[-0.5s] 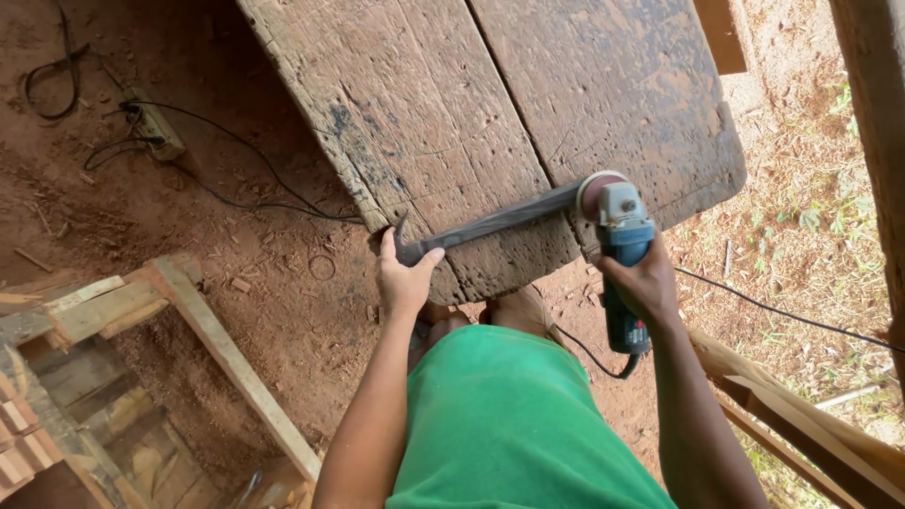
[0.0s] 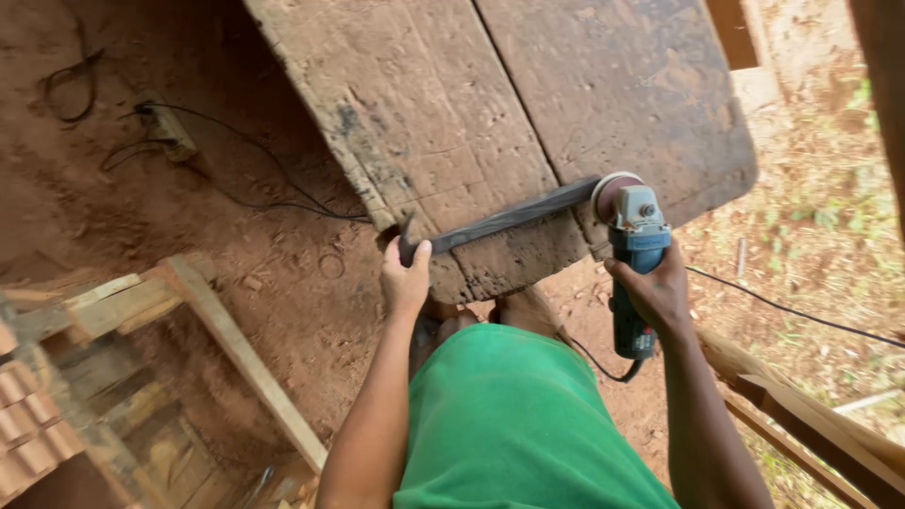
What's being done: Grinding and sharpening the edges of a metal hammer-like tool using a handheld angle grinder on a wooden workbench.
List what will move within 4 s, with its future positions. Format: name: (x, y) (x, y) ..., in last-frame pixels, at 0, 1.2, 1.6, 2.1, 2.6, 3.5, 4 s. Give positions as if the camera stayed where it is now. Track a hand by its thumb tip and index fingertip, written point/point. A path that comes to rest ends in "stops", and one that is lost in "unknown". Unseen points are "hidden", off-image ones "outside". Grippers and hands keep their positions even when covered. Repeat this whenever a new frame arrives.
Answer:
blue corded angle grinder: (636, 263) (612, 261) (655, 253) (606, 263) (607, 261) (604, 264) (564, 273)
left hand: (430, 242)/(404, 237) (436, 259)/(409, 248) (429, 261)/(403, 250) (423, 264)/(399, 252) (422, 266)/(398, 255) (436, 260)/(409, 248) (441, 258)/(415, 245)
right hand: (597, 258)/(638, 246) (570, 267)/(611, 235) (613, 243)/(654, 234) (570, 269)/(610, 232) (574, 267)/(615, 228) (562, 275)/(610, 233) (535, 292)/(569, 240)

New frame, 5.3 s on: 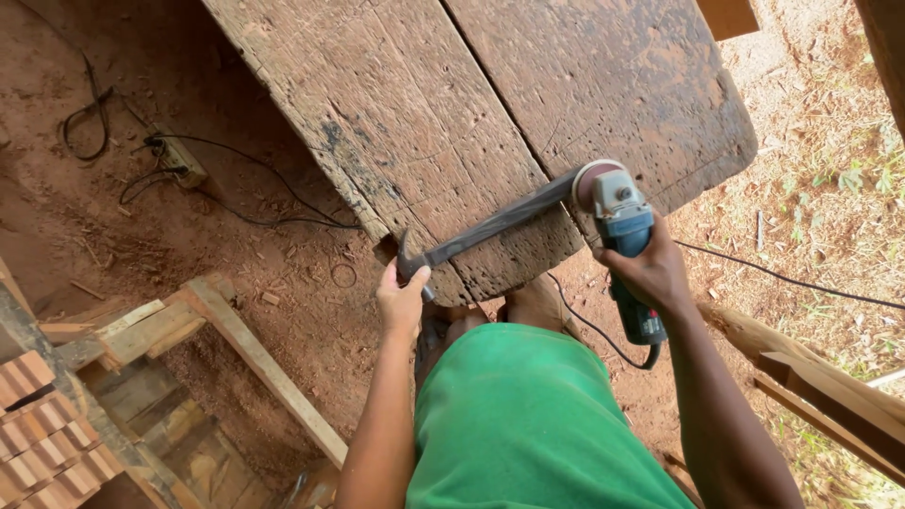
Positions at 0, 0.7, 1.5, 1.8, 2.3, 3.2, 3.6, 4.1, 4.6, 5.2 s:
claw hammer with dark handle: (495, 225) (490, 229) (482, 233) (476, 224) (445, 212) (485, 236) (491, 235) (497, 230) stops
blue corded angle grinder: (625, 247) (570, 259) (691, 254) (691, 279) (710, 286) (632, 265) (631, 265) (621, 255) (580, 266) (658, 249)
left hand: (427, 264)/(402, 253) (425, 268)/(403, 255) (408, 268)/(396, 266) (395, 259)/(393, 265) (355, 239)/(360, 249) (422, 269)/(392, 260) (440, 268)/(401, 259) (444, 266)/(408, 258) (447, 269)/(412, 258) (450, 269)/(414, 258)
right hand: (581, 253)/(624, 219) (542, 275)/(573, 222) (643, 237)/(688, 229) (648, 265)/(687, 260) (671, 272)/(708, 263) (603, 274)/(638, 233) (591, 273)/(634, 231) (579, 265)/(620, 224) (549, 281)/(581, 228) (608, 246)/(650, 223)

